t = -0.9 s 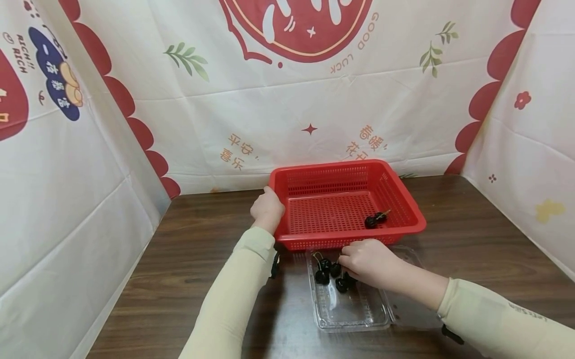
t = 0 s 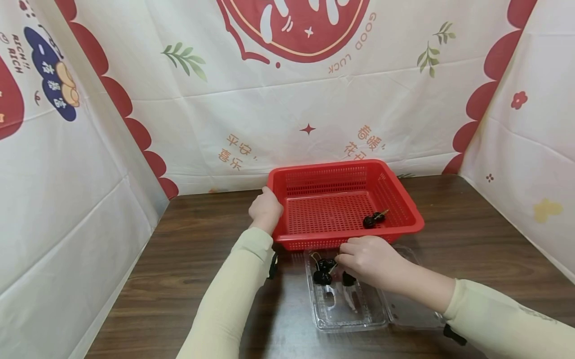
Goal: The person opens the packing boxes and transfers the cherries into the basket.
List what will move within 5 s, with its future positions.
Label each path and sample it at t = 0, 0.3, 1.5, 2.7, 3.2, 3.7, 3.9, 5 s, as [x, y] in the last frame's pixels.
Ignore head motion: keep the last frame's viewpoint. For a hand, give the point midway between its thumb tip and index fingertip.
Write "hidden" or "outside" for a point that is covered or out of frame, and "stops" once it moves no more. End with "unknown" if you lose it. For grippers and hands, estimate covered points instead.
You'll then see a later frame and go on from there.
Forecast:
pair of dark cherries: [336, 269] [338, 265] [352, 239] [379, 207] [385, 203] [386, 204] [385, 203] [378, 202]
right hand: [350, 261] [350, 262] [367, 234] [398, 199] [401, 194] [402, 194] [400, 192] [388, 192]

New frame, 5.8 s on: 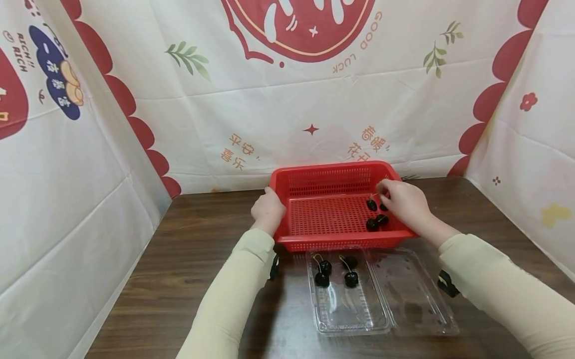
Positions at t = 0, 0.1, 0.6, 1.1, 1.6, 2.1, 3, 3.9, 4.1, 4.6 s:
right hand: [388, 194] [387, 195] [388, 198] [390, 201] [389, 201] [388, 194] [361, 221] [352, 262] [356, 271] [355, 275]

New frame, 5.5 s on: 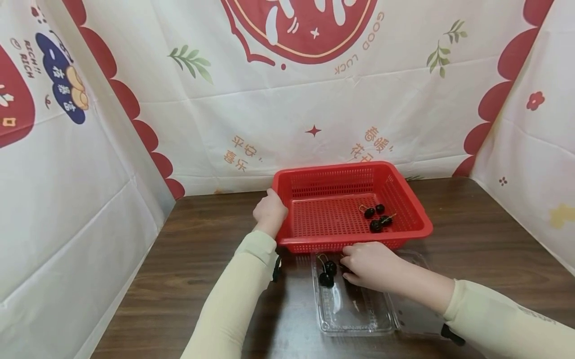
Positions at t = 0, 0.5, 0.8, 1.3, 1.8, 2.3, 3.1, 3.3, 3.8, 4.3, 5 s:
pair of dark cherries: [349, 272] [348, 269] [345, 263] [344, 257] [345, 253] [349, 245] [371, 222] [372, 217] [368, 210] [366, 207] [365, 204]
right hand: [358, 273] [358, 265] [352, 254] [356, 250] [358, 243] [365, 235] [389, 210] [391, 206] [395, 202] [389, 203] [384, 204]

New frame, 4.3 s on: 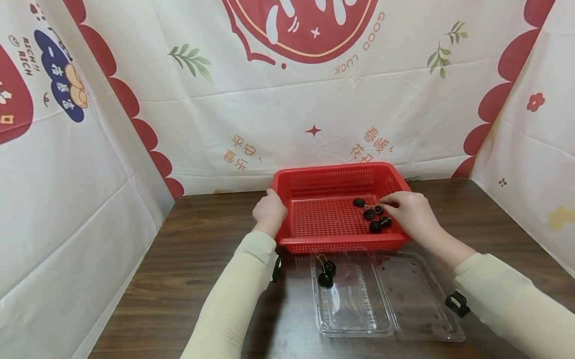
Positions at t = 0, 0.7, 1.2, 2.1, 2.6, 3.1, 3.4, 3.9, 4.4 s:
pair of dark cherries: [366, 207] [364, 205] [365, 212] [360, 219] [361, 221] stops
right hand: [389, 203] [383, 204] [381, 207] [376, 215] [374, 216] [375, 215] [375, 212] stops

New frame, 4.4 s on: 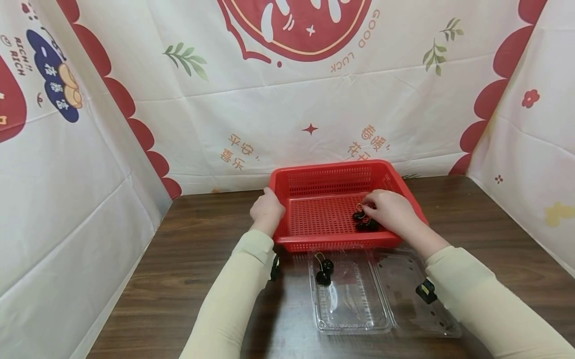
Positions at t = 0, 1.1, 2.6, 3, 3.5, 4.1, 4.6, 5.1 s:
pair of dark cherries: [324, 271] [324, 271] [323, 275] [325, 275] [329, 276] [336, 277] [339, 271] [336, 264]
right hand: [371, 207] [351, 230] [335, 279] [333, 279] [336, 271] [340, 269] [339, 261] [342, 257]

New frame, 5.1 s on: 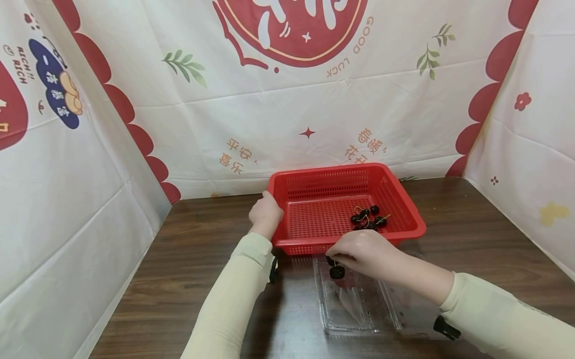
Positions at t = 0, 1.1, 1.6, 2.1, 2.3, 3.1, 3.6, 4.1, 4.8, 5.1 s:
pair of dark cherries: [334, 266] [342, 220] [354, 214] [363, 215] [364, 215] [365, 219] stops
right hand: [339, 258] [363, 217] [374, 208] [381, 206] [382, 207] [381, 213] [379, 218] stops

